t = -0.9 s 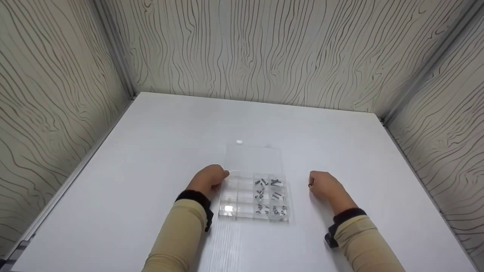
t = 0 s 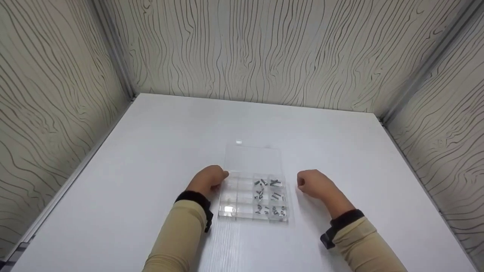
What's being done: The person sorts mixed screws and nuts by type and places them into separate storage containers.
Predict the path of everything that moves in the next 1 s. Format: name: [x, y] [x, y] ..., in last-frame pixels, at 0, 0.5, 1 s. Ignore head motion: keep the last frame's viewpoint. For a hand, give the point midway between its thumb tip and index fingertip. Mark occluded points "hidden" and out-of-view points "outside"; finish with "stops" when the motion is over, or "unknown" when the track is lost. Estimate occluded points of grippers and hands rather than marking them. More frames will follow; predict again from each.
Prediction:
right hand: [306, 193] [293, 207] [292, 209]

